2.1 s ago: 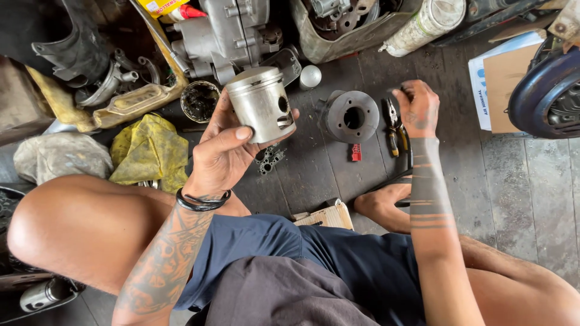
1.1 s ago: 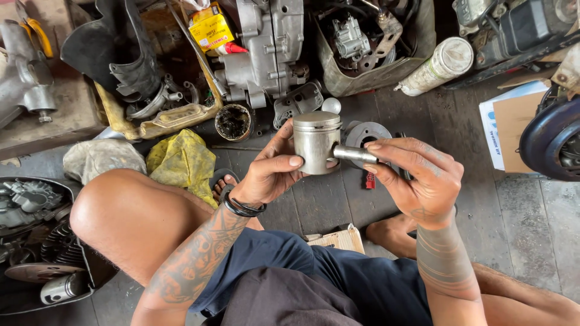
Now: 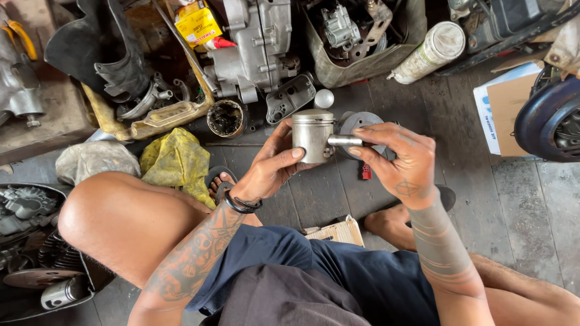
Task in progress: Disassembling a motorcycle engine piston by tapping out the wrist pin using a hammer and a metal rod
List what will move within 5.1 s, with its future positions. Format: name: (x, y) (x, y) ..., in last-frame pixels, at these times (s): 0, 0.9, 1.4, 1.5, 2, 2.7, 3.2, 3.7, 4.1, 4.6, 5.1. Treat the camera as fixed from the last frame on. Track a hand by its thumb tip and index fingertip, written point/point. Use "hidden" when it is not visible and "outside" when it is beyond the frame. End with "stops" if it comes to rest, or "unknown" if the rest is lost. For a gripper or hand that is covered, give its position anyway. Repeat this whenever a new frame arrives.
silver engine piston: (313, 137) (290, 120) (280, 110) (277, 107) (263, 103) (264, 105) (279, 103) (267, 84) (284, 97) (273, 89) (285, 85)
steel wrist pin: (346, 140) (321, 115) (316, 112) (313, 109) (302, 102) (308, 116) (317, 122) (298, 91) (309, 111) (294, 101) (306, 99)
claw hammer with black handle: hidden (427, 157) (444, 110) (423, 111) (428, 138) (440, 137) (393, 146) (440, 153) (400, 143) (417, 143) (360, 137)
left hand: (301, 153)/(310, 122) (280, 135)/(280, 99) (272, 125)/(268, 84) (269, 123)/(264, 82) (256, 123)/(251, 80) (256, 126)/(247, 71) (257, 124)/(251, 80) (252, 101)/(258, 73) (256, 97)/(268, 75) (251, 94)/(269, 77) (259, 92)/(285, 88)
right hand: (352, 144)/(356, 134) (426, 165)/(437, 164) (432, 130)/(422, 121) (414, 143)/(398, 134) (394, 170)/(380, 164) (412, 168)/(396, 163) (386, 178)/(376, 173) (386, 177)/(376, 176) (381, 169)/(377, 176) (378, 167)/(377, 180) (347, 160)/(368, 168)

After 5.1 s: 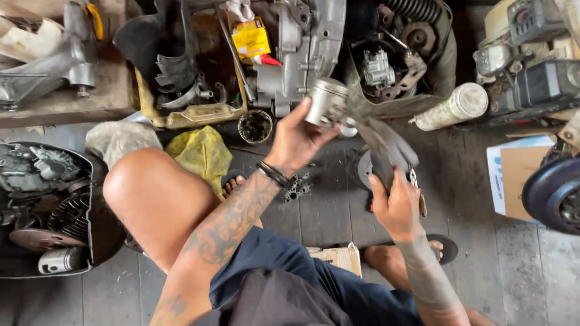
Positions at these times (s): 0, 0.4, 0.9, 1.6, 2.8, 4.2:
silver engine piston: (326, 102) (321, 112) (308, 102) (318, 106) (327, 118) (323, 113)
steel wrist pin: (343, 118) (332, 123) (319, 111) hidden hidden (330, 121)
claw hammer with black handle: (383, 163) (382, 160) (421, 181) (397, 180) (390, 174) (410, 188)
left hand: (303, 103)/(325, 105) (299, 106)/(316, 111) (286, 92)/(308, 98) (293, 94)/(316, 101) (300, 101)/(321, 111) (306, 107)/(327, 121)
right hand: (372, 179)/(388, 191) (374, 174)/(384, 175) (387, 183)/(396, 182) (379, 188)/(388, 189) (377, 183)/(394, 186) (376, 178)/(396, 188)

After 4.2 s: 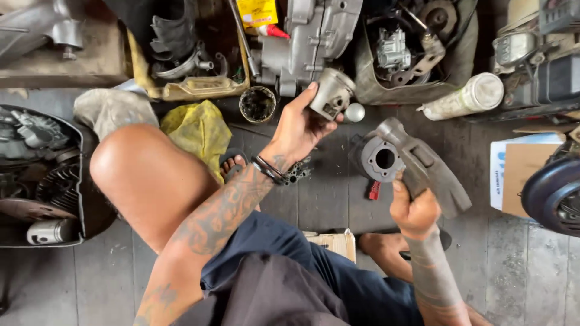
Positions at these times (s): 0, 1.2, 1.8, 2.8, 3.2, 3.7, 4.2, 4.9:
silver engine piston: (332, 93) (338, 108) (344, 109) (354, 109) (390, 124) (414, 129) (406, 148) (412, 148)
steel wrist pin: (339, 102) hidden hidden (347, 123) (362, 146) hidden hidden hidden
claw hammer with black handle: (416, 179) (401, 174) (387, 167) (519, 179) (533, 189) (549, 197) (545, 173) (478, 172)
left hand: (315, 86)/(335, 102) (318, 87)/(338, 103) (323, 90)/(343, 105) (320, 98)/(357, 104) (333, 112)/(379, 122) (352, 125)/(377, 127) (374, 163)/(386, 138) (384, 162)/(390, 137)
right hand: (382, 166)/(401, 178) (380, 173)/(402, 168) (375, 169)/(382, 160) (487, 181)/(495, 165) (566, 187)/(542, 173) outside/(557, 180) (525, 182)/(527, 181) (467, 179)/(462, 184)

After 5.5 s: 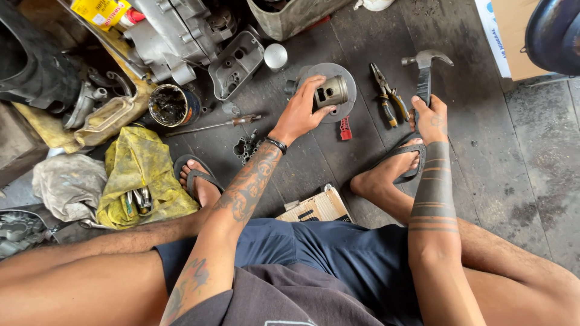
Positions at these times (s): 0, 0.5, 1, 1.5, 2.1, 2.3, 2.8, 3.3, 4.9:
claw hammer with black handle: (423, 86) (422, 90) (419, 90) (424, 86) (434, 84) (432, 84) (434, 85) (498, 38) (535, 89)
long screwdriver with brownish translucent handle: (216, 125) (216, 125) (208, 128) (249, 100) (328, 47) (337, 49) (351, 65) (353, 71) (357, 82)
left hand: (332, 110)/(325, 83) (335, 116)/(327, 78) (233, 125)/(235, 115) (243, 108)/(243, 93) (333, 70)/(327, 35) (342, 72)/(340, 36) (350, 82)/(355, 50) (351, 89)/(356, 55) (354, 98)/(359, 69)
right hand: (416, 98)/(415, 105) (415, 101)/(415, 107) (412, 103)/(412, 107) (416, 100)/(417, 105) (424, 99)/(426, 103) (424, 100)/(425, 104) (424, 98)/(426, 103) (483, 67)/(480, 68) (517, 123)/(555, 93)

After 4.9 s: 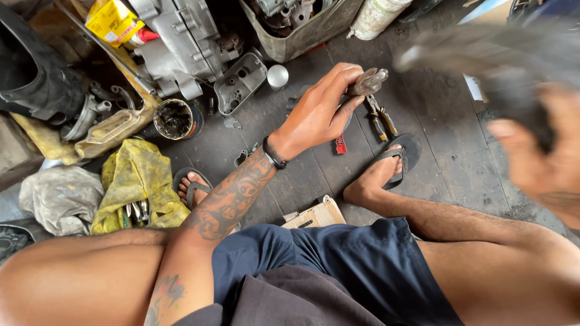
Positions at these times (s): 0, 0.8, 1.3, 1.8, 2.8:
claw hammer with black handle: (512, 91) (537, 81) (503, 103) (493, 110) hidden
long screwdriver with brownish translucent handle: (364, 85) (366, 89) (368, 96) (376, 93) (370, 89)
left hand: (356, 103)/(362, 76) (360, 104)/(364, 76) (362, 110)/(366, 84) (365, 111)/(370, 84) (362, 105)/(367, 77)
right hand: (500, 120)/(529, 93) (526, 126)/(525, 128) (498, 133)/(515, 109) (498, 140)/(505, 114) unknown

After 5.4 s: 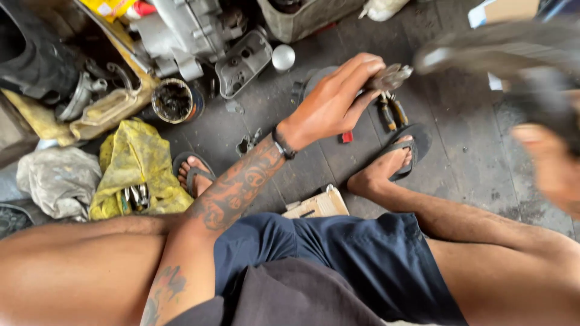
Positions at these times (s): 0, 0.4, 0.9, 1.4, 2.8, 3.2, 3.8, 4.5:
claw hammer with black handle: (535, 86) (503, 105) (497, 110) (493, 110) (477, 114) (480, 36) (397, 88) (406, 103)
long screwdriver with brownish translucent handle: (384, 80) (387, 78) (385, 75) (382, 79) (356, 97) (358, 81) (310, 50) (312, 35)
left hand: (374, 94)/(382, 66) (374, 96)/(383, 68) (373, 95)/(381, 67) (370, 94)/(378, 66) (351, 105)/(357, 83) (352, 96)/(358, 70) (321, 60)/(323, 45) (324, 58)/(325, 22)
right hand: (540, 129)/(517, 129) (516, 135)/(519, 127) (497, 130)/(512, 121) (491, 132)/(510, 122) (482, 138)/(495, 120) (475, 62)/(491, 50) (395, 101)/(406, 83) (313, 104)/(316, 59)

